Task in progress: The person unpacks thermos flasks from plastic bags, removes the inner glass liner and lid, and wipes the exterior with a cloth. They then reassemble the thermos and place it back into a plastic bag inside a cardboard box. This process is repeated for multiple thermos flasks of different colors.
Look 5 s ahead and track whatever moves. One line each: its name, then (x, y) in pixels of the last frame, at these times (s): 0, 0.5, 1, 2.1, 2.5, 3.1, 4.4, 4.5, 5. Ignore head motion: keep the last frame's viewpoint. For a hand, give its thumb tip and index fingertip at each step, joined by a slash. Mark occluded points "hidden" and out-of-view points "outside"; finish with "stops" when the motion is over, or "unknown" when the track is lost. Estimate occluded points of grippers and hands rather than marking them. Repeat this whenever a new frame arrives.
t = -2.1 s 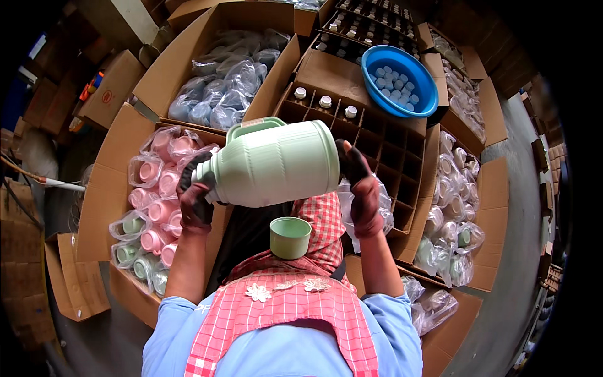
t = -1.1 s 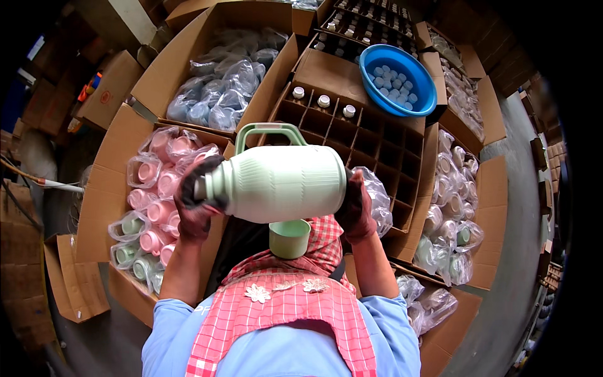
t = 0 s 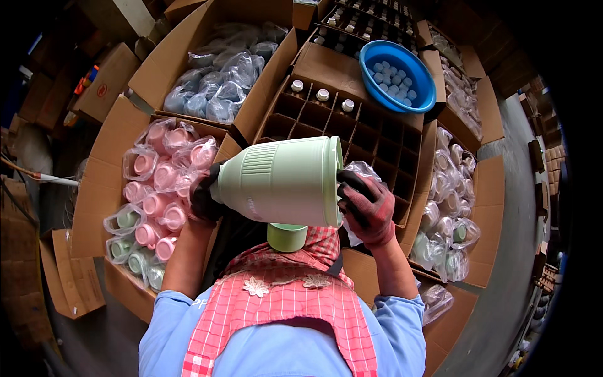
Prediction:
pale green thermos flask: (281, 181) (296, 192) (298, 182) (313, 197) (333, 195) (319, 205) (278, 252) (278, 253) (280, 246)
left hand: (205, 173)/(227, 163) (213, 179)/(240, 163) (222, 199)/(228, 160) (248, 174)/(264, 166) (262, 181)/(273, 162) (249, 171)/(259, 160) (316, 173)/(324, 145) (314, 176)/(324, 148) (249, 195)/(275, 172)
right hand: (346, 201)/(344, 183) (349, 196)/(351, 183) (350, 185)/(347, 174) (359, 214)/(364, 192) (390, 198)/(383, 189) (348, 198)/(338, 190) (291, 180)/(288, 167) (292, 183)/(288, 171) (308, 182)/(299, 152)

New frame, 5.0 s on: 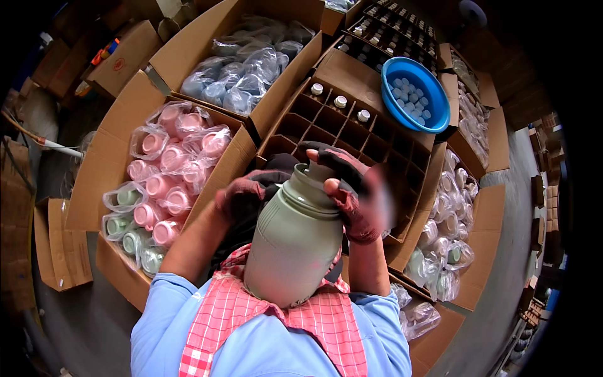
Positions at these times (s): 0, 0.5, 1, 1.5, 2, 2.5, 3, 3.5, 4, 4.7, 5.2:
pale green thermos flask: (295, 241) (261, 180) (249, 219) (259, 218) (262, 204) (265, 186) (270, 204) (298, 208) (311, 201) (311, 201) (298, 193)
pale green cup lid: hidden (291, 230) (310, 260) (312, 223) (318, 215) (314, 225) (300, 270) hidden hidden hidden hidden
clear plastic bag: (382, 209) (382, 209) (382, 209) (382, 209) (382, 209) (382, 209) (382, 209) (382, 193) (334, 96) (318, 141) (291, 182)
left hand: (266, 187)/(294, 169) (212, 181)/(208, 142) (236, 220)/(246, 196) (266, 211)/(287, 185) (269, 208)/(296, 186) (281, 224)/(303, 220) (285, 260)/(298, 259) (296, 273)/(304, 268) (306, 120)/(293, 80) (272, 238)/(280, 226) (244, 268)/(255, 259)
right hand: (333, 182)/(325, 151) (295, 247)/(293, 222) (339, 227)/(317, 231) (314, 252)/(332, 206) (327, 251)/(353, 201) (314, 247)/(338, 209) (390, 247)/(397, 247) (400, 192)/(391, 190) (348, 96)/(343, 97) (334, 262)/(328, 250) (327, 212)/(310, 200)

